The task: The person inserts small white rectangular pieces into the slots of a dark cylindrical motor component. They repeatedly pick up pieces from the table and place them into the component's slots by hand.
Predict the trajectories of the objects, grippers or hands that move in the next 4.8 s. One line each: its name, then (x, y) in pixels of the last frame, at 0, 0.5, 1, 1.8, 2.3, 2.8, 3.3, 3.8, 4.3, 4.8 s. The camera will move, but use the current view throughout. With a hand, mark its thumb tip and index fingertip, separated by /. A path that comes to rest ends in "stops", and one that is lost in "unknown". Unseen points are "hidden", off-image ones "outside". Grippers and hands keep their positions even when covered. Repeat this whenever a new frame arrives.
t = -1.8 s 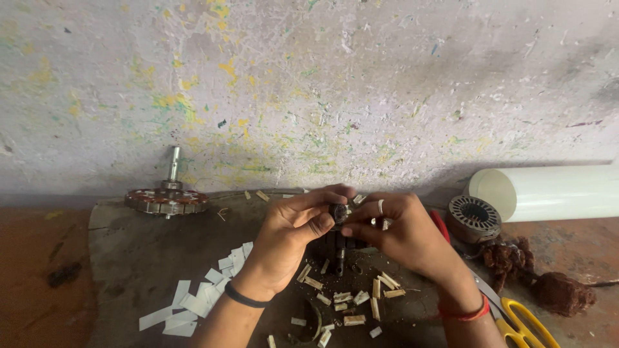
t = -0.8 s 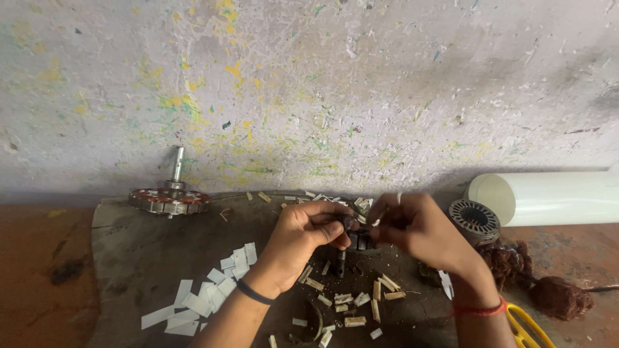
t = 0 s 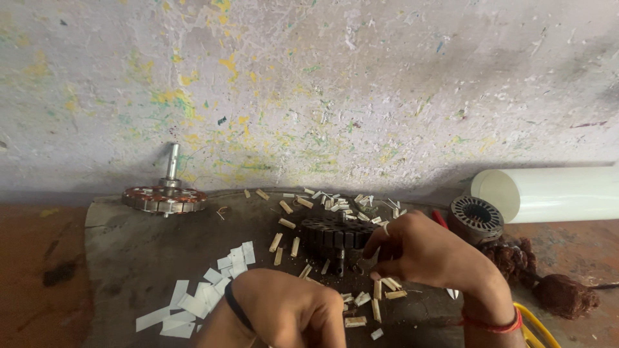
small dark ball of wound wire: hidden hidden (291, 278) (326, 219) (325, 216) (318, 215) (311, 204) (312, 198) stops
left hand: outside (290, 321)/(293, 319) (285, 278)/(301, 267) (313, 227)/(329, 211) (320, 218)/(330, 207) (313, 216)/(321, 211) (310, 208)/(318, 203) (307, 205)/(314, 192) (307, 202)/(315, 196) (308, 202)/(316, 199)
right hand: (373, 271)/(362, 255) (343, 257)/(340, 243) (356, 217)/(357, 212) (355, 272)/(363, 273) (360, 275)/(364, 279) (345, 251)/(346, 252) (393, 201)/(369, 211) (346, 243)/(353, 227) (361, 217)/(365, 227) (340, 314)/(336, 308)

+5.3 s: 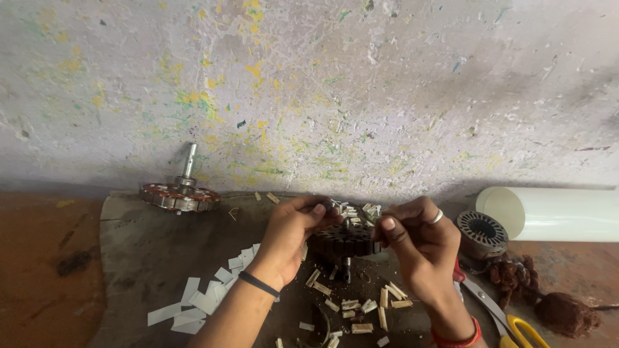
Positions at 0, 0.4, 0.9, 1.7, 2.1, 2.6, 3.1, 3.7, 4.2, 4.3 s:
small dark ball of wound wire: (327, 205) (326, 205) (324, 206) (324, 204) (325, 205) (323, 204) (309, 202) stops
left hand: (322, 206)/(330, 205) (320, 212)/(329, 209) (318, 210)/(327, 206) (320, 209)/(330, 203) (321, 209)/(329, 208) (318, 209)/(327, 205) (307, 207)/(313, 202) stops
right hand: (388, 222)/(392, 225) (408, 237)/(407, 239) (409, 251)/(401, 254) (362, 221)/(353, 222) (366, 274)/(373, 291) (331, 335)/(333, 328) (409, 226)/(411, 247) (340, 263)/(357, 267) (379, 246)/(383, 273) (374, 279)/(370, 294)

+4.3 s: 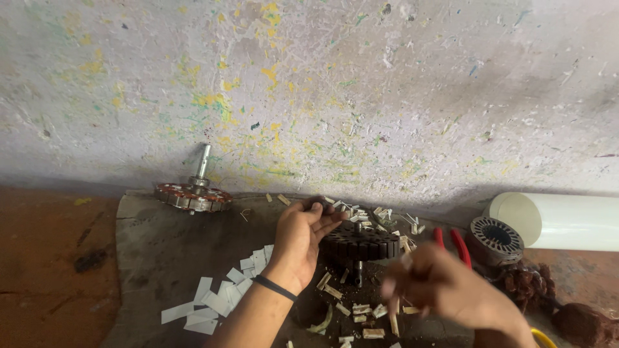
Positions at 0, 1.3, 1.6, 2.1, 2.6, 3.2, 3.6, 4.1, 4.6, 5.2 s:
small dark ball of wound wire: (318, 203) (350, 201) (361, 210) (387, 240) (370, 223) (379, 226) (385, 247) (373, 220) (388, 240) (380, 230)
left hand: (320, 205)/(324, 205) (351, 210)/(351, 193) (360, 219)/(361, 201) (384, 246)/(386, 231) (366, 230)/(366, 215) (375, 236)/(377, 217) (380, 253)/(384, 241) (370, 228)/(372, 208) (384, 249)/(387, 231) (376, 236)/(379, 221)
right hand: (386, 285)/(382, 300) (440, 228)/(460, 193) (360, 246)/(364, 227) (399, 221)/(397, 212) (382, 255)/(380, 251) (377, 249)/(372, 242) (394, 232)/(393, 231) (377, 236)/(374, 230) (398, 226)/(399, 219) (383, 237)/(378, 227)

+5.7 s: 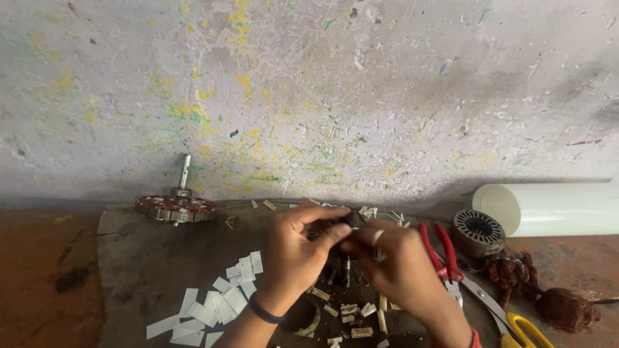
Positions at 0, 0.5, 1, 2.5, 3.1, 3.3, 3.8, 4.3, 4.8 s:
small dark ball of wound wire: (353, 220) (349, 223) (349, 219) (357, 240) (357, 229) (361, 245) (337, 223) (352, 228) (358, 267)
left hand: (348, 226)/(348, 212) (339, 229)/(343, 213) (345, 227)/(344, 210) (352, 246)/(354, 230) (355, 237)/(358, 218) (357, 252)/(363, 235) (331, 233)/(339, 216) (346, 237)/(353, 224) (351, 270)/(362, 252)
right hand: (356, 248)/(354, 239) (350, 263)/(346, 247) (348, 253)/(345, 237) (365, 230)/(362, 225) (361, 232)/(356, 225) (363, 260)/(356, 253) (360, 240)/(359, 227) (375, 229)/(372, 220) (368, 287)/(365, 278)

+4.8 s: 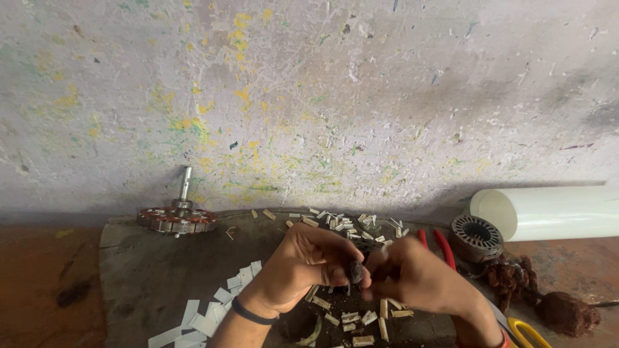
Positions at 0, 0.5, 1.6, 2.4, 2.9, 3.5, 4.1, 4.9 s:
small dark ball of wound wire: (354, 272) (329, 299) (289, 229) (313, 184) (341, 187) (341, 211) (343, 213) (346, 215)
dark slotted motor stator with shaft: (348, 254) (348, 254) (348, 254) (348, 254) (348, 254) (360, 249) (360, 254) (363, 256)
left hand: (347, 275)/(358, 258) (323, 294)/(333, 285) (289, 238)/(297, 218) (315, 200)/(310, 182) (343, 195)/(338, 181) (342, 218)/(337, 203) (346, 218)/(340, 204) (347, 220)/(344, 206)
right hand: (365, 291)/(362, 283) (366, 229)/(367, 221) (369, 244)/(367, 244) (391, 232)/(389, 240) (366, 283)/(367, 287) (373, 261)/(379, 209) (374, 251)/(380, 247) (380, 232)/(368, 236)

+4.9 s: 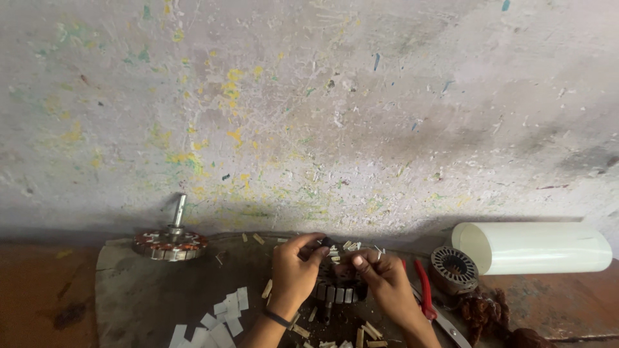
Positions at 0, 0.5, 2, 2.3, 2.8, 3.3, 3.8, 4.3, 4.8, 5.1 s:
small dark ball of wound wire: (326, 244) (323, 247) (292, 221) (292, 222) (248, 218) (300, 233) (307, 248) (303, 242) (295, 236) (292, 233)
dark slotted motor stator with shaft: (336, 285) (336, 285) (336, 285) (336, 285) (327, 283) (322, 294) (322, 294) (322, 294) (322, 294) (327, 291)
left hand: (326, 248)/(325, 234) (324, 254)/(323, 240) (294, 230)/(296, 220) (293, 232)/(296, 223) (251, 235)/(252, 214) (302, 242)/(306, 233) (309, 251)/(313, 242) (300, 246)/(306, 236) (294, 244)/(299, 233) (294, 242)/(297, 233)
right hand: (356, 260)/(346, 263) (361, 269)/(360, 283) outside/(297, 343) (322, 318)/(312, 293) (335, 318)/(326, 273) (328, 307)/(323, 297) (361, 243)/(359, 249) (314, 306)/(320, 310) (325, 286)/(316, 256) (348, 303)/(336, 266)

